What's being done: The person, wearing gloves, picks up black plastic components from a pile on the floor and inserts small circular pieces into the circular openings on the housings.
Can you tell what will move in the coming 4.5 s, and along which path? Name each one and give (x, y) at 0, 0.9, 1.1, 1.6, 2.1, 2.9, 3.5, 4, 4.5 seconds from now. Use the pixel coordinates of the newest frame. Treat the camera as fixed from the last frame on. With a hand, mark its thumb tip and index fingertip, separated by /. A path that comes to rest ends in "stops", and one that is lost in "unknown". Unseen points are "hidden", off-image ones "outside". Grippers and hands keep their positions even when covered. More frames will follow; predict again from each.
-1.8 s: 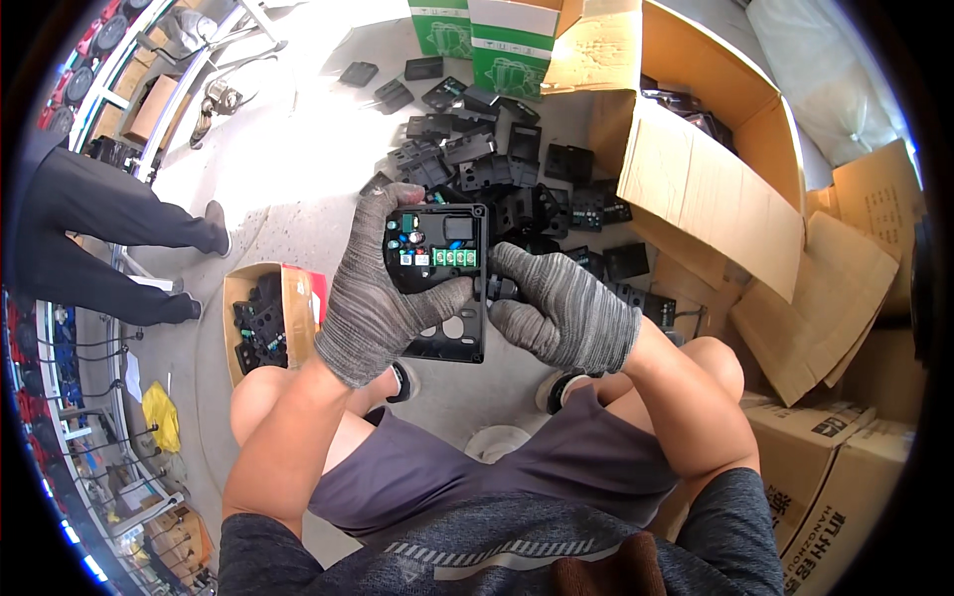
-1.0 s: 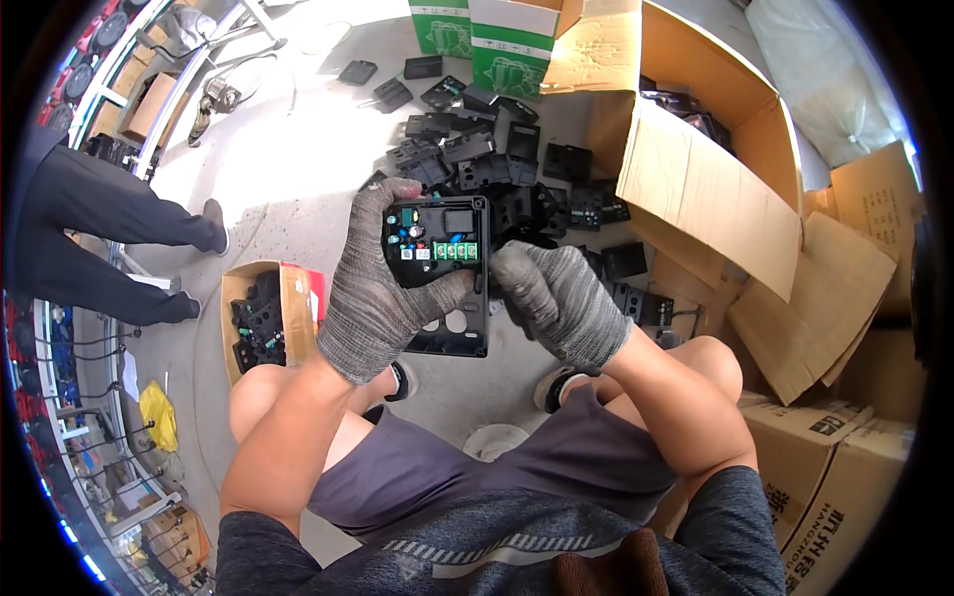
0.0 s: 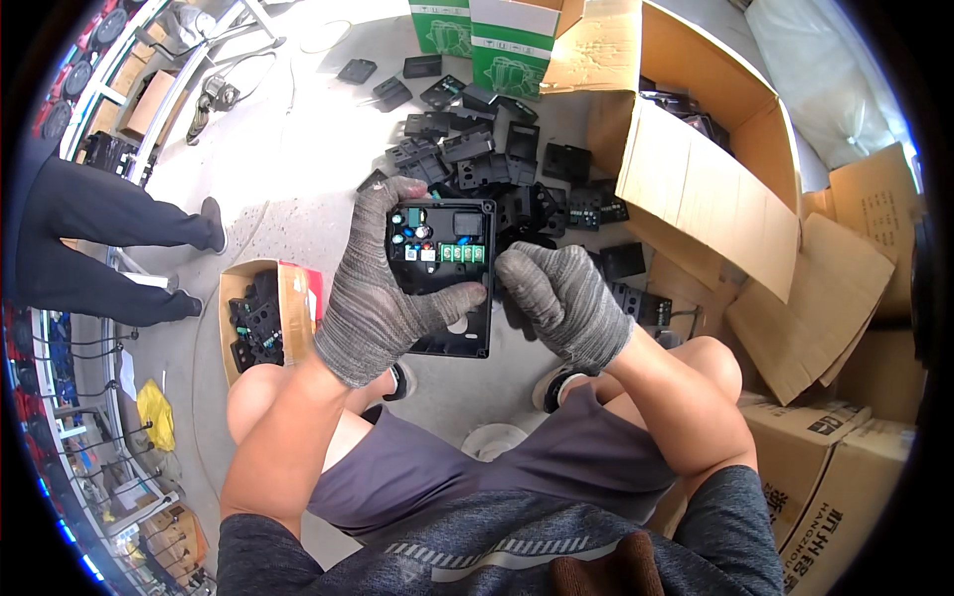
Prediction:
small round black threaded fitting: (496, 279) (496, 281) (507, 279) (494, 288) (484, 296) hidden hidden hidden hidden
left hand: (478, 296)/(425, 184) (482, 289)/(414, 182) (485, 286)/(417, 182) (483, 306)/(424, 202) (467, 302)/(434, 217) (342, 278)/(342, 257) (496, 310)/(499, 291) (511, 305)/(516, 288) (648, 288)/(662, 248)
right hand: (496, 275)/(498, 280) (496, 287)/(510, 270) (507, 290)/(505, 254) (505, 282)/(512, 307) (496, 290)/(486, 307) (775, 173)/(756, 161) (652, 345)/(653, 342) (625, 346)/(633, 339) (730, 292)/(719, 279)

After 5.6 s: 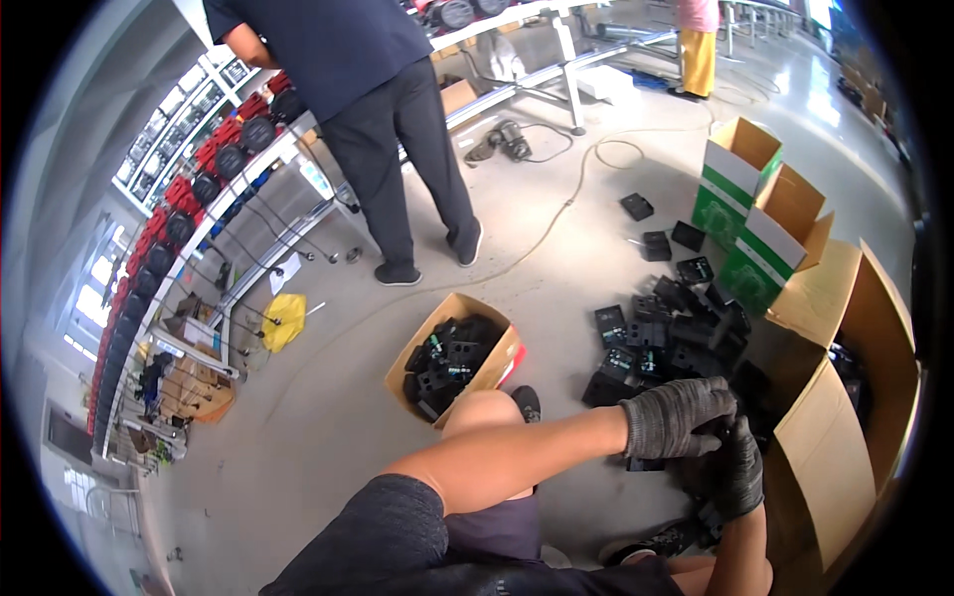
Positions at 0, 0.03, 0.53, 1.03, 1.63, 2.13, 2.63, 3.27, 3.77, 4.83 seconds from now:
black plastic housing with circuit board: hidden hidden hidden hidden hidden hidden hidden (666, 428) (688, 433) (751, 428)
small round black threaded fitting: hidden hidden hidden hidden (711, 437) (707, 437) (705, 429) (835, 423) hidden (768, 441)
left hand: (715, 444)/(724, 413) (714, 444)/(724, 413) (715, 443)/(728, 412) (716, 453)/(733, 421) (697, 446)/(712, 419) (695, 444)/(711, 420) (699, 440)/(716, 416) (665, 438)/(661, 412) (692, 426)/(692, 412) (762, 412)/(757, 347)
right hand: (731, 421)/(711, 413) (732, 421)/(710, 414) (714, 427)/(709, 405) (738, 439)/(726, 417) (730, 425)/(709, 414) (730, 423)/(709, 420) (718, 430)/(710, 438) (843, 426)/(827, 430) (828, 428)/(815, 431) (782, 433)/(773, 441)

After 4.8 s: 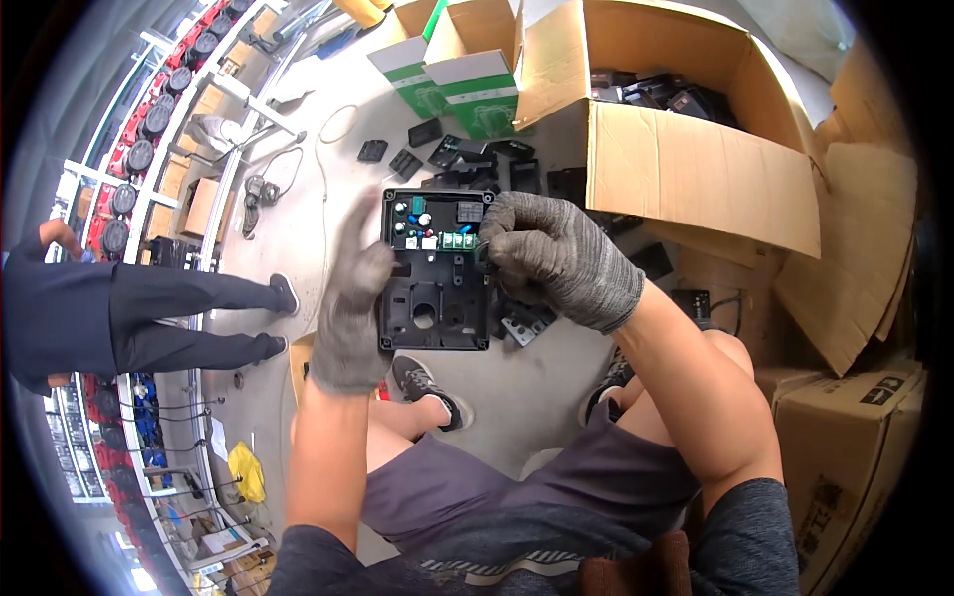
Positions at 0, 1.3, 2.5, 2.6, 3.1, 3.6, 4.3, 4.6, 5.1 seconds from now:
black plastic housing with circuit board: (435, 270) (428, 301) (395, 300) (396, 299) (400, 301) (404, 304) stops
small round black threaded fitting: (484, 256) (454, 290) (446, 282) (449, 277) (434, 290) (444, 293) (445, 296) (459, 303) (459, 302)
left hand: (394, 259)/(387, 201) (436, 294)/(410, 263) (412, 289)/(377, 256) (412, 289)/(379, 256) (420, 291)/(376, 254) (427, 299)/(378, 253) (430, 299)/(374, 249) (436, 305)/(381, 250) (434, 306)/(380, 249)
right hand: (490, 236)/(497, 249) (455, 296)/(469, 286) (449, 298)/(440, 263) (447, 298)/(437, 262) (446, 300)/(434, 272) (453, 307)/(442, 276) (449, 315)/(444, 274) (467, 314)/(465, 300) (452, 317)/(461, 302)

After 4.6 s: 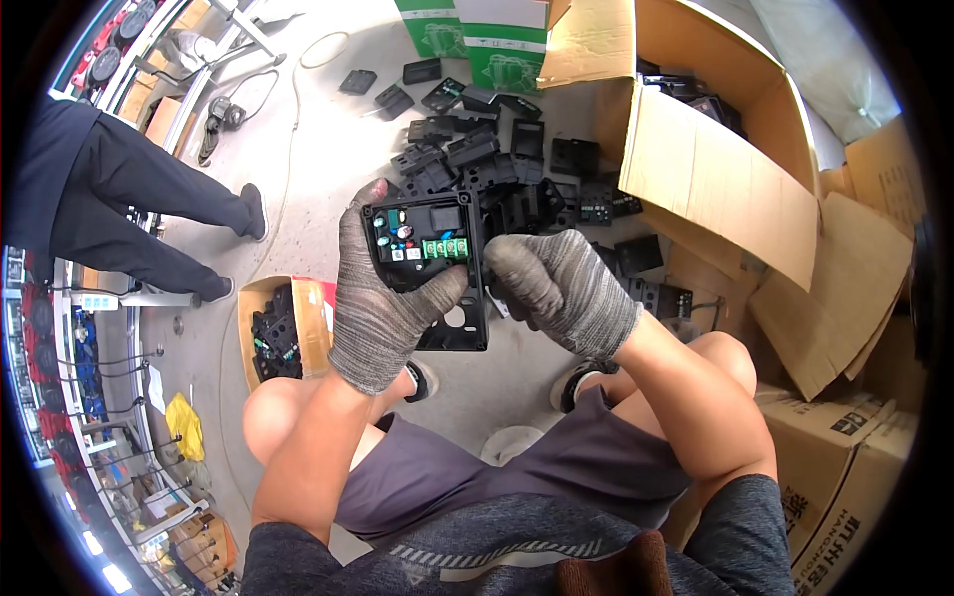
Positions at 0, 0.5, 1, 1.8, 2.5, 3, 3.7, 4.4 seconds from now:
black plastic housing with circuit board: (428, 270) (430, 269) (432, 269) (444, 294) (327, 308) hidden hidden hidden
black plastic housing with circuit board: hidden hidden hidden hidden hidden (428, 264) (477, 264) (449, 273)
small round black threaded fitting: (489, 271) (492, 270) (495, 270) (390, 284) (350, 290) hidden hidden hidden
left hand: (469, 271)/(395, 188) (467, 273)/(393, 187) (477, 281)/(397, 186) (491, 324)/(383, 201) (337, 285)/(334, 285) (444, 303)/(435, 291) (480, 252)/(474, 239) (452, 288)/(442, 242)
right hand: (500, 286)/(495, 267) (489, 289)/(494, 270) (490, 280)/(500, 294) (504, 301)/(514, 312) (510, 324)/(513, 281) (639, 211)/(632, 176) (697, 359)/(695, 350) (664, 344)/(668, 334)

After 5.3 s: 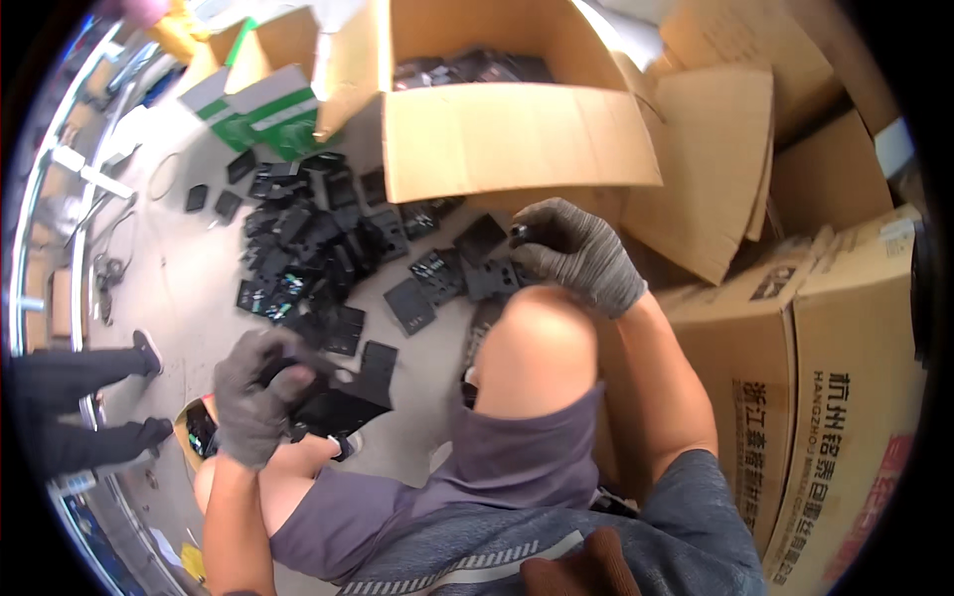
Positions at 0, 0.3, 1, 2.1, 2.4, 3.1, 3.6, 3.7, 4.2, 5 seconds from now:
black plastic housing with circuit board: (337, 393) (324, 400) (299, 393) (303, 393) (303, 395) (279, 358) (291, 355) (288, 359) (245, 348) (225, 349)
small round black threaded fitting: (520, 234) (284, 316) (274, 340) (280, 335) (279, 335) (235, 338) (201, 340) (219, 328) (212, 327) (200, 326)
left hand: (311, 364)/(292, 338) (293, 327)/(294, 301) (288, 346)/(271, 322) (286, 339)/(276, 320) (286, 339)/(276, 316) (201, 316)/(204, 307) (190, 346)/(216, 328) (198, 330)/(227, 310) (219, 333)/(222, 310) (206, 337)/(201, 327)
right hand: (523, 244)/(520, 213) (318, 329)/(283, 300) (255, 327)/(256, 302) (290, 333)/(273, 299) (276, 316)/(267, 312) (292, 292)/(306, 343) (300, 290)/(285, 296) (300, 292)/(285, 294) (319, 315)/(307, 291) (279, 310)/(275, 324)

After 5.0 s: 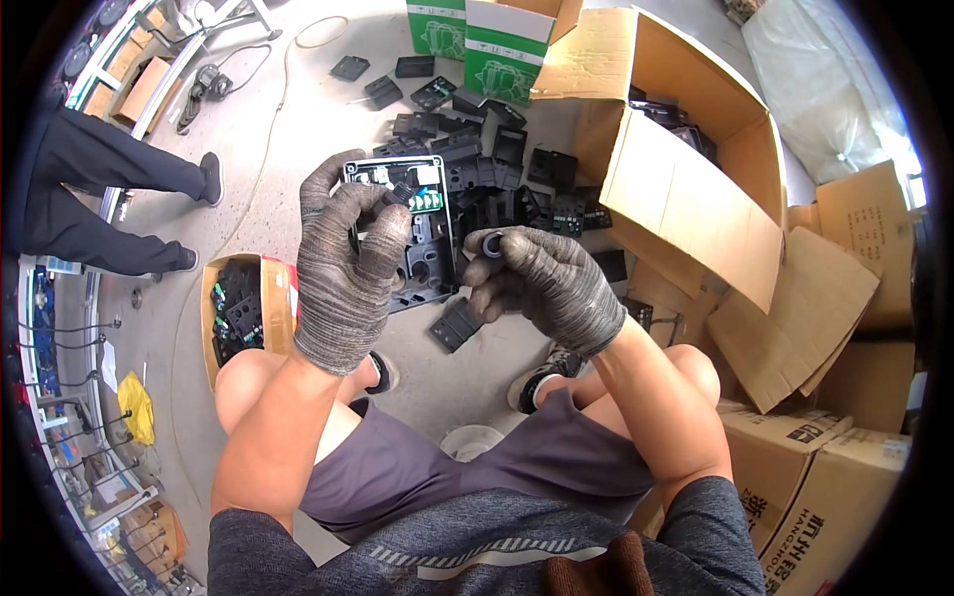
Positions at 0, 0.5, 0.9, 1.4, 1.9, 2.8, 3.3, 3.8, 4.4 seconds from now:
black plastic housing with circuit board: (401, 234) (425, 238) (421, 248) (440, 265) (409, 246) (423, 261) (424, 260) (430, 266) (429, 269)
small round black threaded fitting: (400, 194) (438, 222) (422, 213) (454, 239) (500, 243) (484, 265) (496, 264) (500, 270) (501, 273)
left hand: (405, 210)/(394, 193) (445, 234)/(419, 206) (424, 230)/(409, 202) (458, 266)/(438, 221) (446, 247)/(376, 160) (469, 267)/(390, 161) (469, 264)/(392, 164) (471, 272)/(398, 163) (475, 282)/(395, 166)
right hand: (509, 236)/(471, 242) (456, 242)/(479, 245) (497, 197)/(504, 214) (483, 248)/(470, 209) (502, 254)/(493, 226) (484, 254)/(483, 247) (500, 280)/(495, 236) (498, 288)/(499, 247) (495, 285)/(501, 243)

